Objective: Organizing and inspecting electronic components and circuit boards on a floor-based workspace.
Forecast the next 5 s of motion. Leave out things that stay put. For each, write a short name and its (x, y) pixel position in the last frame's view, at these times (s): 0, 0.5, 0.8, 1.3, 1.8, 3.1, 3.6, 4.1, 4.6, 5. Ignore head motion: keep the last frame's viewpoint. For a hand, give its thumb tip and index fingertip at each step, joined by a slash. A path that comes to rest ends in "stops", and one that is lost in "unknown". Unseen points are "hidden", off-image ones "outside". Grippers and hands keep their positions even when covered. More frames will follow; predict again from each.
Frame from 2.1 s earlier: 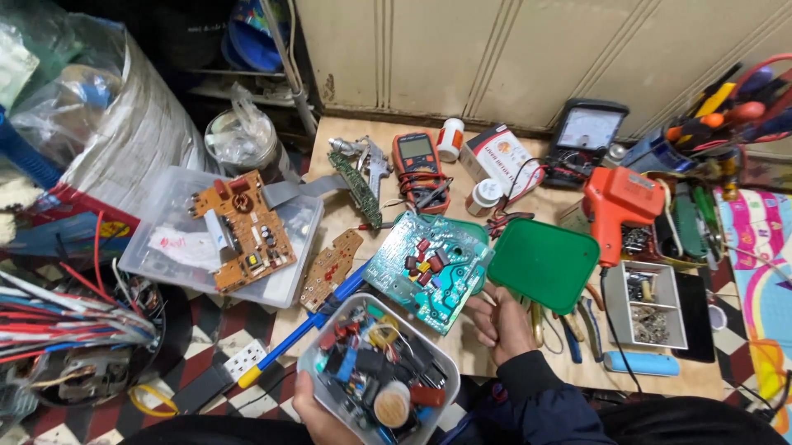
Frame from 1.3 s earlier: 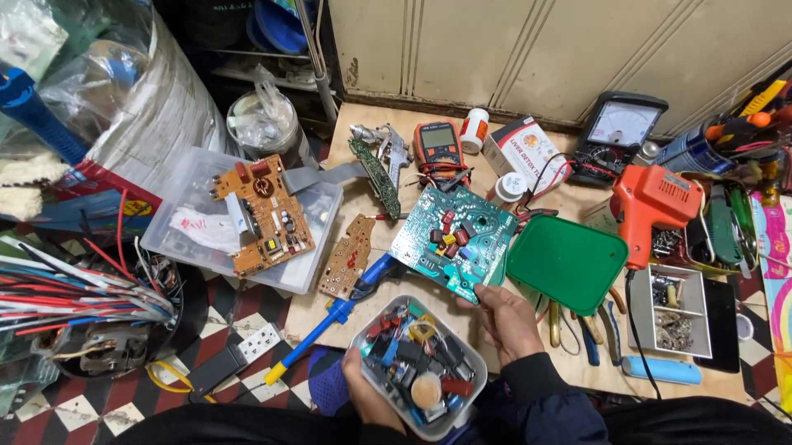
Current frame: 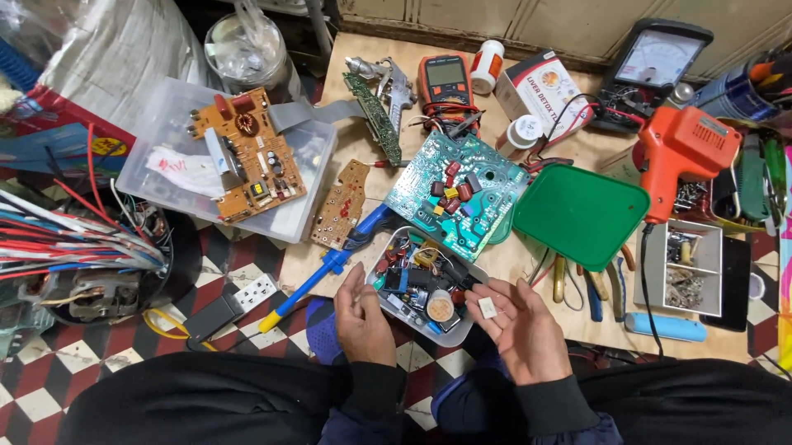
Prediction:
small white square component: (488, 307) (479, 302) (473, 307) (425, 302) hidden (136, 169) (174, 169) stops
small round tin of tan flux: (439, 308) (439, 308) (439, 308) (439, 308) (439, 308) (439, 308) (438, 300) (475, 289) (511, 278) (506, 276)
left hand: (371, 293)/(361, 268) (440, 317)/(431, 294) (440, 320)/(431, 292) (419, 306)/(418, 290) (299, 270)/(290, 255) (123, 175)/(122, 165) (126, 165)/(88, 156) (410, 307)/(409, 290) (420, 306)/(417, 287) (405, 291)/(405, 271)
right hand: (524, 284)/(492, 284) (491, 309)/(488, 285) (481, 303)/(474, 286) (438, 305)/(431, 282) (427, 296)/(428, 266) (486, 290)/(480, 275) (445, 305)/(446, 290) (436, 302)/(444, 277) (502, 291)/(519, 273) (496, 282)/(511, 264)

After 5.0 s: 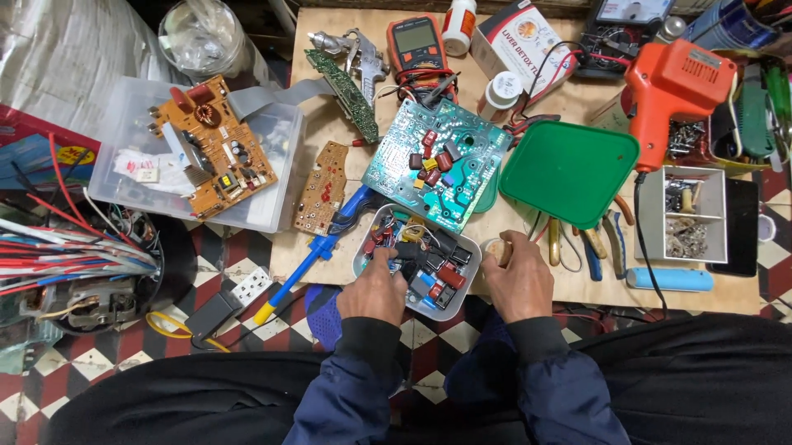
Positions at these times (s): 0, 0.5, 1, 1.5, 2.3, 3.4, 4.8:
left hand: (395, 277)/(394, 257) (446, 297)/(452, 281) (432, 292)/(429, 286) (389, 293)/(390, 290) (385, 265)/(369, 267) (374, 268)/(365, 266) (374, 268)/(366, 267)
right hand: (488, 259)/(503, 239) (490, 261)/(504, 235) (479, 272)/(487, 248) (479, 271)/(469, 254) (416, 288)/(405, 266) (416, 289)/(407, 273) (410, 286)/(409, 276)

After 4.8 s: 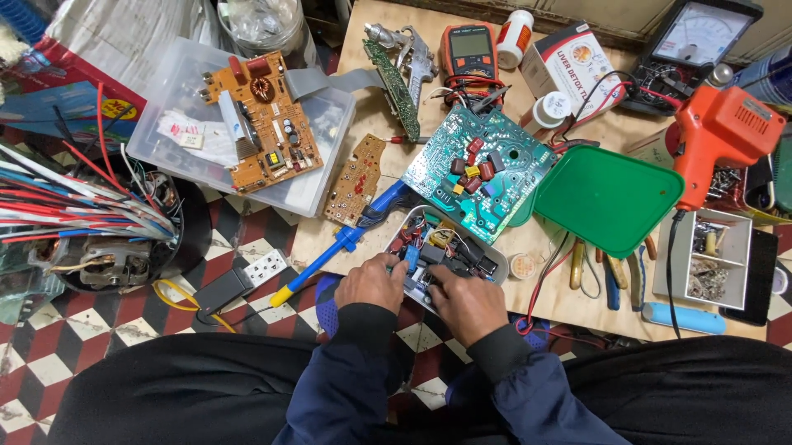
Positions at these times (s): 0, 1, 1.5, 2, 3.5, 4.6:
left hand: (404, 267)/(393, 265) (402, 266)/(391, 264) (410, 285)/(405, 288) (409, 301)/(395, 294) (385, 274)/(377, 255) (432, 252)/(387, 233)
right hand: (437, 290)/(435, 279) (461, 303)/(466, 301) (462, 306)/(468, 305) (430, 286)/(429, 260) (420, 276)/(414, 260) (440, 293)/(431, 274)

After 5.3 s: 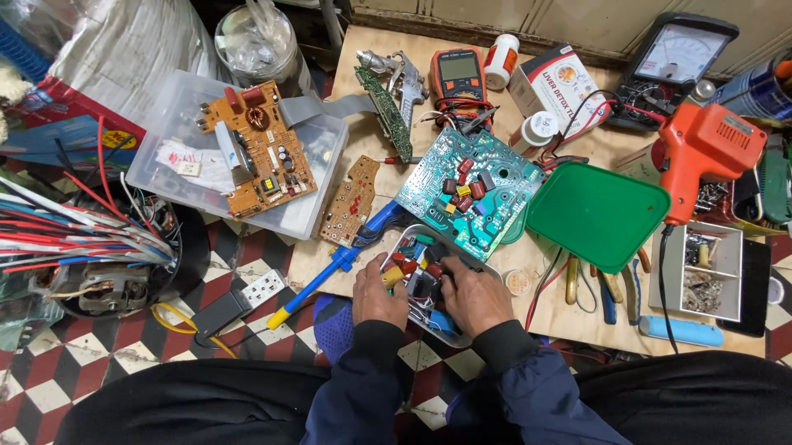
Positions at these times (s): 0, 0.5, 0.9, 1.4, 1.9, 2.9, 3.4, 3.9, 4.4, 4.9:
left hand: (399, 287)/(385, 254) (426, 275)/(410, 240) (447, 278)/(428, 238) (433, 274)/(428, 245) (419, 283)/(406, 254) (434, 278)/(424, 255) (432, 276)/(426, 257) (440, 269)/(434, 259) (457, 282)/(452, 265) (457, 276)/(447, 265)
right hand: (448, 279)/(446, 266) (445, 322)/(437, 289) (470, 298)/(464, 272) (466, 300)/(460, 274) (477, 307)/(486, 286) (471, 317)/(484, 292) (470, 316)/(484, 289) (471, 318)/(485, 292) (473, 324)/(485, 298) (472, 325)/(484, 299)

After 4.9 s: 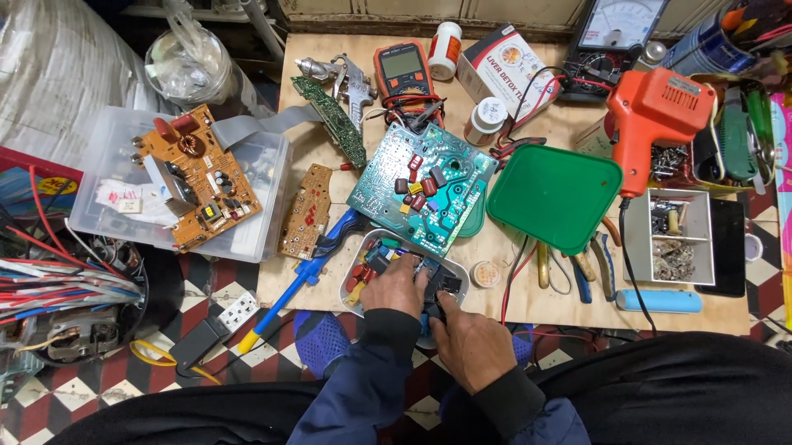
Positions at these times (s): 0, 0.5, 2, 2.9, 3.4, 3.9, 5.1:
black transistor: hidden (402, 284) (417, 294) (461, 283) (458, 282) (452, 284) (447, 285)
left hand: (421, 274)/(410, 264) (410, 281)/(405, 281) (404, 310)/(409, 297) (372, 304)/(372, 285) (410, 289)/(402, 277) (383, 267)/(366, 245) (373, 274)/(373, 273)
right hand: (438, 322)/(448, 294) (436, 327)/(445, 295) (432, 304)/(419, 309) (461, 288)/(457, 300) (460, 291)/(455, 304) (457, 292)/(447, 304) (453, 291)/(445, 303)

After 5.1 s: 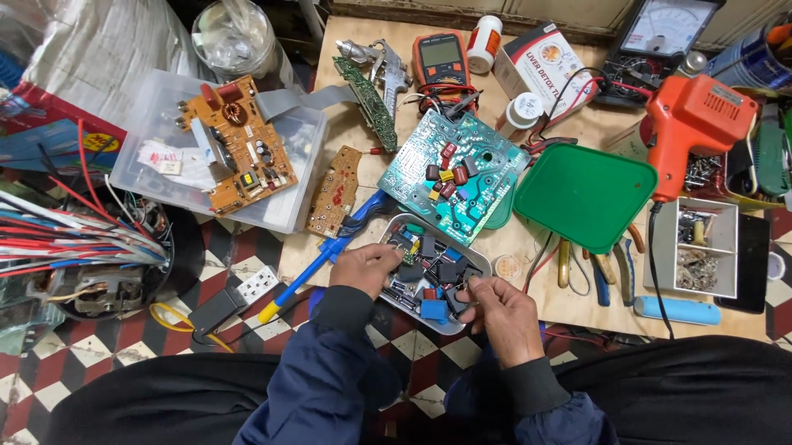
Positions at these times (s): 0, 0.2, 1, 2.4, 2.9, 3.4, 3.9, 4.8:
silver metal nail clipper: hidden hidden hidden hidden hidden (405, 247) (422, 260) (425, 269)
left hand: (399, 257)/(398, 257) (393, 248)/(395, 251) (414, 293)/(408, 278) (412, 273)/(405, 281) (420, 277)/(410, 275) (397, 249)/(397, 251) (408, 266)/(415, 263) (408, 266)/(410, 260)
right hand: (477, 281)/(467, 293) (477, 282)/(467, 293) (476, 282)/(468, 292) (477, 281)/(468, 294) (478, 281)/(467, 293) (466, 281)/(456, 290) (442, 275)/(430, 260) (449, 274)/(434, 264)

